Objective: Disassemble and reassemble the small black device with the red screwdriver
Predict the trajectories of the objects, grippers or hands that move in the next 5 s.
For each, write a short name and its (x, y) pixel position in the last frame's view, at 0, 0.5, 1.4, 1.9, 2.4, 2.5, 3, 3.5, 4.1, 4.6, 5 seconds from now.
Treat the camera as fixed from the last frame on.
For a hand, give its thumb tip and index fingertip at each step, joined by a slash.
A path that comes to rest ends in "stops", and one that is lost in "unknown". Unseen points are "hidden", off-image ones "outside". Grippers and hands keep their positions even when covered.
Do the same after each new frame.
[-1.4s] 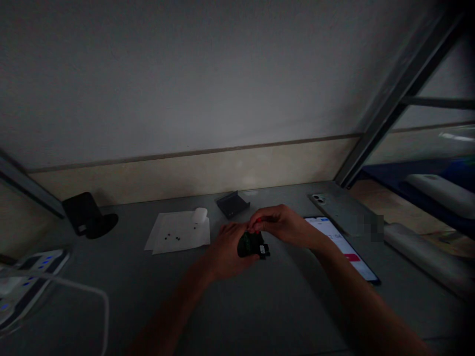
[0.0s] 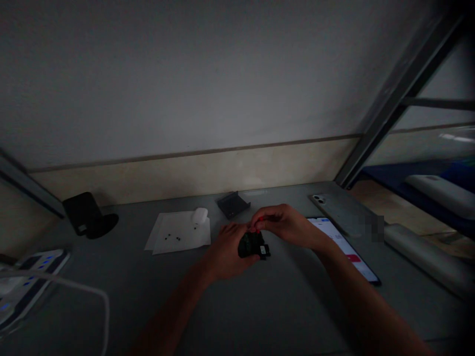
red screwdriver: (257, 226) (256, 227) (256, 229) (256, 229) (265, 213) (278, 214) (264, 221) (264, 216) stops
left hand: (258, 260)/(256, 235) (258, 260)/(256, 237) (258, 260)/(256, 237) (258, 259)/(255, 238) (259, 259)/(258, 224) (259, 260)/(258, 224) (258, 260)/(258, 231) stops
right hand: (255, 227)/(254, 231) (254, 228)/(252, 233) (254, 229)/(252, 234) (253, 231)/(251, 235) (267, 201)/(260, 204) (270, 197)/(261, 201) (258, 227)/(256, 227) (268, 200)/(264, 207) (261, 203)/(259, 212) stops

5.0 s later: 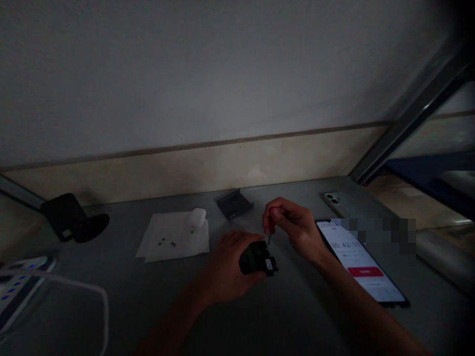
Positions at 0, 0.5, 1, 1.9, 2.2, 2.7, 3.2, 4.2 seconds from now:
red screwdriver: (271, 226) (271, 228) (272, 227) (258, 238) (258, 238) (258, 237) (257, 244) (262, 246)
left hand: (264, 276)/(265, 243) (265, 278)/(267, 245) (263, 282)/(269, 247) (262, 280)/(253, 251) (262, 280)/(252, 250) (261, 283)/(252, 250) (261, 282)/(252, 250) (235, 263)/(243, 255)
right hand: (271, 210)/(268, 219) (271, 211)/(267, 219) (272, 209)/(268, 218) (253, 230)/(254, 240) (252, 233)/(254, 243) (252, 232)/(255, 242) (257, 245)/(254, 253) (262, 246)/(256, 253)

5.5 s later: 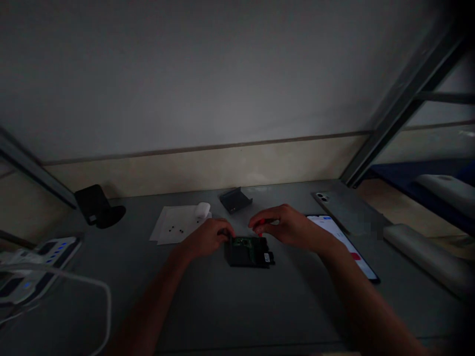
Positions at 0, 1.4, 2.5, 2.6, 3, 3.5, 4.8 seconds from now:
red screwdriver: (258, 229) (274, 229) (271, 234) (271, 234) (266, 235) (262, 236) (261, 236)
left hand: (226, 240)/(235, 241) (266, 272)/(270, 242) (266, 268)/(268, 241) stops
right hand: (260, 228)/(251, 232) (271, 226)/(268, 230) (269, 233)/(264, 236) (268, 234)/(264, 236) (265, 236)/(260, 233) (262, 239)/(256, 238) (263, 236)/(256, 237)

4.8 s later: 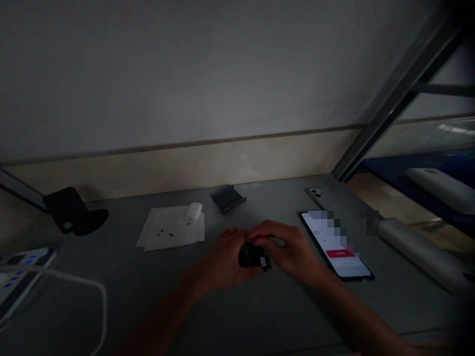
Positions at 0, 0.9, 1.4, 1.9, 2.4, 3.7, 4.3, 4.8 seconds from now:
red screwdriver: (256, 240) (252, 241) (256, 234) (260, 234) (259, 235) (266, 230) (269, 229) (266, 235)
left hand: (259, 270)/(259, 243) (234, 253)/(244, 242) (240, 254)/(239, 258) (240, 256)/(239, 256) (239, 260)/(237, 260) (249, 243)/(250, 234) (253, 245)/(255, 229) (258, 250)/(258, 248)
right hand: (258, 241)/(250, 242) (254, 240)/(251, 244) (262, 232)/(257, 237) (262, 233)/(258, 236) (263, 232)/(257, 237) (273, 224)/(270, 222) (266, 230)/(263, 221) (264, 233)/(261, 233)

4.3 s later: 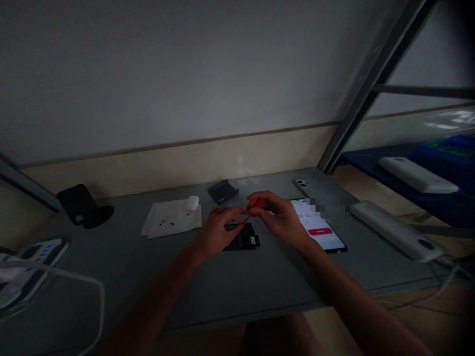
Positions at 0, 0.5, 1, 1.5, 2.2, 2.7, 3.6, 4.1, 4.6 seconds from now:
red screwdriver: (254, 209) (252, 214) (250, 217) stops
left hand: (243, 226)/(245, 212) (247, 230)/(248, 229) (244, 232)/(247, 230) (243, 232)/(246, 229) (242, 232)/(247, 230) (240, 231)/(247, 226) (248, 250)/(254, 228) stops
right hand: (252, 210)/(249, 202) (251, 213)/(248, 213) (250, 220)/(244, 220) (248, 222)/(242, 223) (248, 223)/(243, 225) (249, 219)/(246, 221) (248, 220)/(245, 222) (248, 220)/(245, 223) (247, 220)/(242, 219)

